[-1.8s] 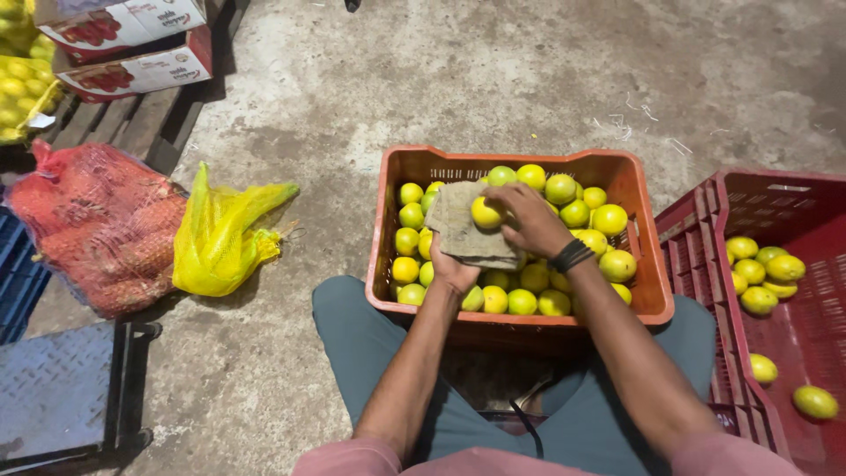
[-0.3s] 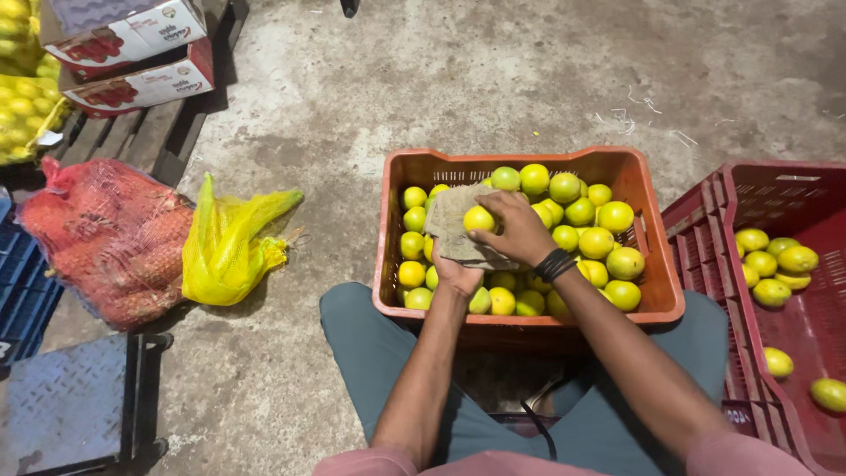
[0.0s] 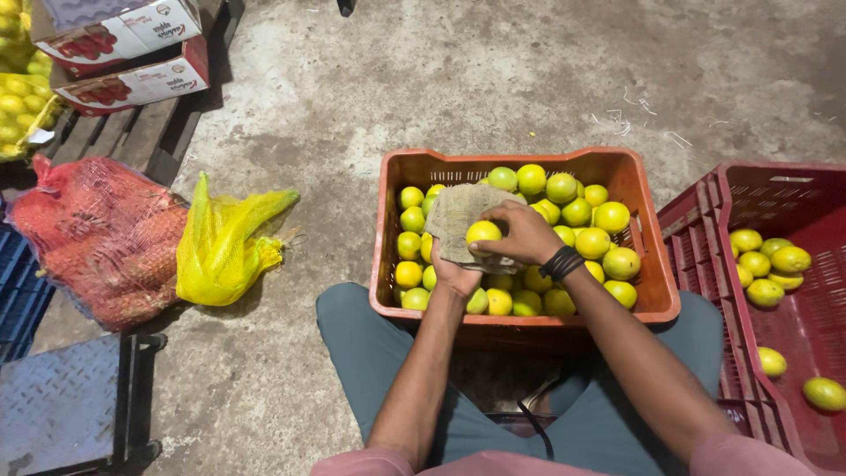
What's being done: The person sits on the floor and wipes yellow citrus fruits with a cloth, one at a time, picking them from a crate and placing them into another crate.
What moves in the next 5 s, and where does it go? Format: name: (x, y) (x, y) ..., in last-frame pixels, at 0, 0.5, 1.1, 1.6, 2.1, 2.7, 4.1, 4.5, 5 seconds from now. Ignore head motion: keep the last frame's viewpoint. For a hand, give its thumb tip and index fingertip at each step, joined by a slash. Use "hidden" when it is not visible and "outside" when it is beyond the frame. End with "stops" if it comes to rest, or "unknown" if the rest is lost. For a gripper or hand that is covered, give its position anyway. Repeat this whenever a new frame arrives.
yellow citrus fruit: (484, 237) (486, 220) (491, 215) (488, 227) (490, 217) (482, 231) (476, 240) (477, 239) (480, 247)
right hand: (476, 247)/(481, 217) (482, 240)/(492, 203) (480, 236)/(494, 201) (483, 231)/(486, 207) (480, 237)/(486, 203) (478, 245)/(478, 199) (480, 260)/(480, 222) (480, 259)/(476, 216) (476, 265)/(472, 230)

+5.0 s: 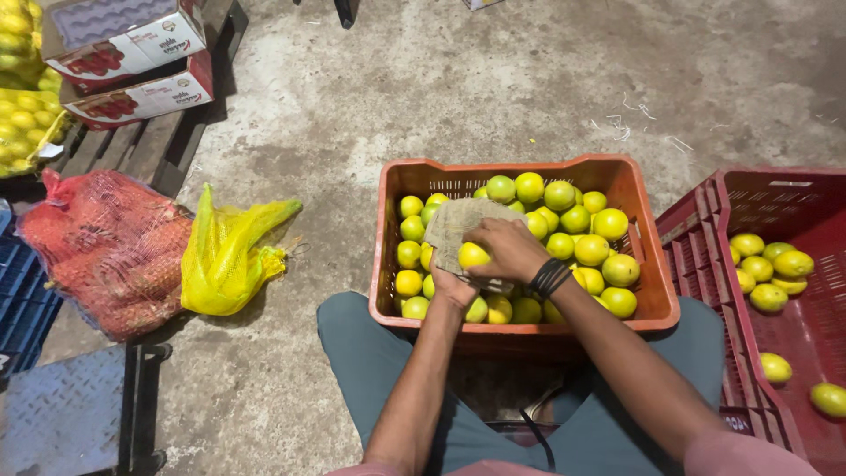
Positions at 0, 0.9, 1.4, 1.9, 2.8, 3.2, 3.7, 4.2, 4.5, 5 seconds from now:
grey-beige wiping cloth: (459, 230) (454, 239) (454, 241) (463, 249) (457, 240) (466, 237) stops
yellow citrus fruit: (475, 255) (479, 243) (475, 237) (479, 240) (479, 247) (709, 192) hidden hidden hidden hidden
greenish citrus fruit: (501, 189) (501, 189) (501, 189) (501, 189) (501, 189) (501, 189) (501, 189) (489, 190) (520, 223) (495, 225)
left hand: (441, 236)/(467, 218) (435, 239)/(457, 219) (437, 244)/(461, 223) (447, 238)/(468, 220) (446, 235)/(466, 221) (430, 237)/(456, 219) (429, 238)/(453, 218) (425, 239)/(446, 216) (423, 238)/(445, 214) (431, 230)/(459, 207)
right hand: (471, 274)/(467, 238) (473, 265)/(470, 220) (472, 258)/(469, 217) (469, 256)/(474, 219) (479, 265)/(482, 225) (687, 205)/(732, 184) (837, 263)/outside (504, 203)/(488, 179) (523, 238)/(517, 212) (494, 247)/(492, 201)

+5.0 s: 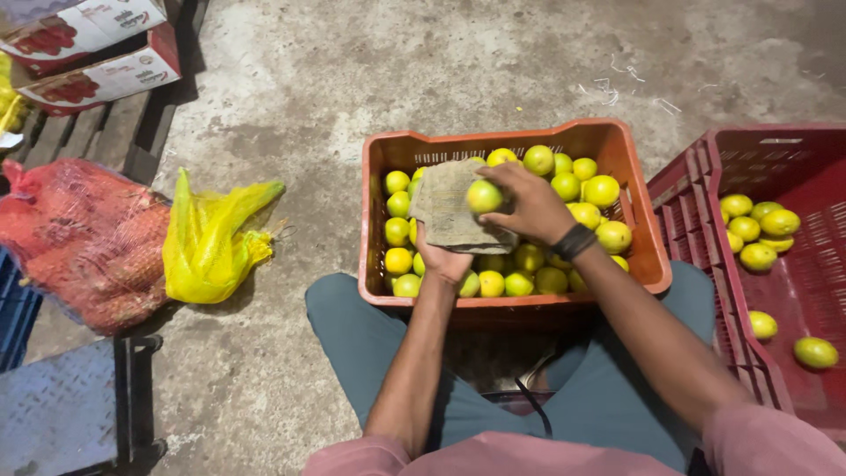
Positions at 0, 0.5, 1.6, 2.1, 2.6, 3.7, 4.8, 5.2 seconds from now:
greenish citrus fruit: (484, 197) (465, 211) (464, 220) (463, 220) (457, 220) (462, 224) (451, 219) (452, 229)
left hand: (418, 206)/(445, 181) (423, 212)/(447, 190) (433, 211)/(456, 196) (432, 211)/(455, 193) (433, 215)/(453, 197) (430, 215)/(452, 199) (426, 215)/(444, 199) (423, 219)/(445, 200)
right hand: (483, 220)/(480, 173) (467, 204)/(481, 194) (461, 223)/(471, 206) (460, 220)/(464, 207) (462, 229)/(461, 206) (470, 213)/(474, 198) (459, 212)/(465, 194) (452, 237)/(452, 216)

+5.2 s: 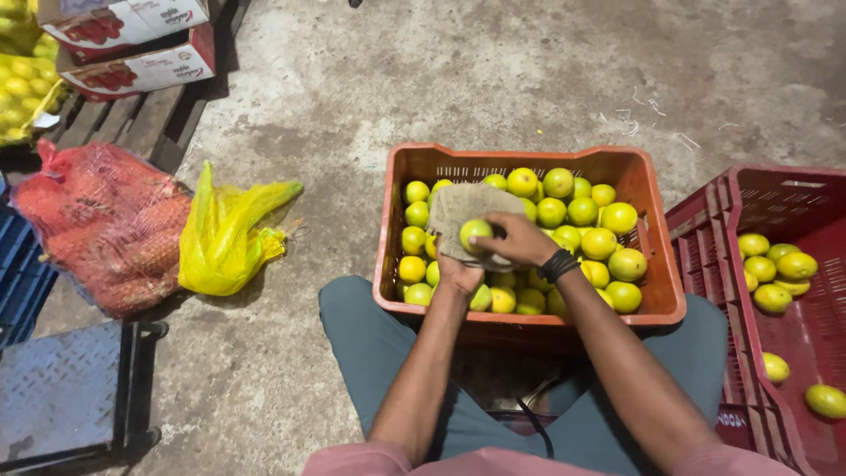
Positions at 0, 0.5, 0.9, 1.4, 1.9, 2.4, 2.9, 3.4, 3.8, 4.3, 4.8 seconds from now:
grey-beige wiping cloth: (467, 216) (463, 216) (461, 222) (458, 218) (460, 222) (461, 221) (465, 217) (476, 217) (470, 230) stops
greenish citrus fruit: (476, 235) (481, 226) (485, 215) (475, 224) (487, 219) (482, 216) (479, 231) (483, 244) (487, 224) (498, 212) (497, 215)
right hand: (472, 244)/(473, 224) (470, 241)/(481, 206) (475, 237)/(482, 197) (466, 247)/(467, 207) (478, 237)/(480, 205) (490, 207)/(487, 193) (490, 233)/(489, 208) (482, 237)/(483, 228) (484, 243)/(495, 205) (496, 236)/(499, 199) (499, 235)/(499, 203)

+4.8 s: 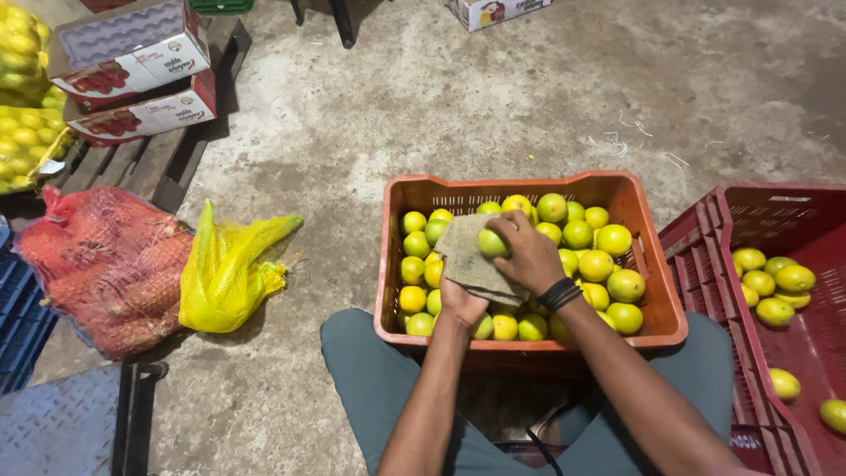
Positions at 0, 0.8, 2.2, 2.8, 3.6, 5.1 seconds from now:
greenish citrus fruit: (493, 242) (486, 258) (489, 259) (492, 259) (495, 252) (499, 254)
right hand: (496, 262)/(494, 229) (479, 277)/(478, 242) (482, 272)/(491, 242) (487, 274)/(490, 239) (489, 273)/(486, 236) (485, 268)/(497, 236)

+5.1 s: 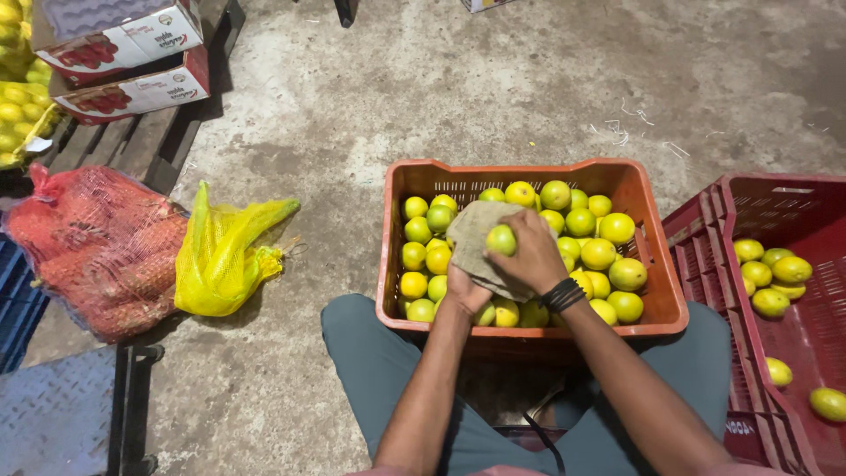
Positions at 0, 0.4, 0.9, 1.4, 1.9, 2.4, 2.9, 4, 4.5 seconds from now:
grey-beige wiping cloth: (478, 245) (481, 240) (484, 237) (484, 251) (481, 251) (484, 244) (473, 237) stops
greenish citrus fruit: (502, 241) (501, 250) (493, 260) (511, 237) (500, 243) (539, 264) (822, 310) hidden hidden
left hand: (465, 236)/(491, 222) (464, 235)/(492, 222) (464, 235)/(490, 223) (464, 236)/(492, 223) (468, 235)/(493, 222) (451, 240)/(477, 226) (436, 237)/(458, 216) (427, 237)/(457, 212) (435, 236)/(466, 216)
right hand: (488, 255)/(501, 222) (496, 270)/(502, 232) (488, 275)/(496, 242) (504, 257)/(508, 222) (507, 265)/(502, 231) (539, 285)/(533, 239) outside/(836, 274) (492, 238)/(491, 212) (492, 242)/(495, 233)

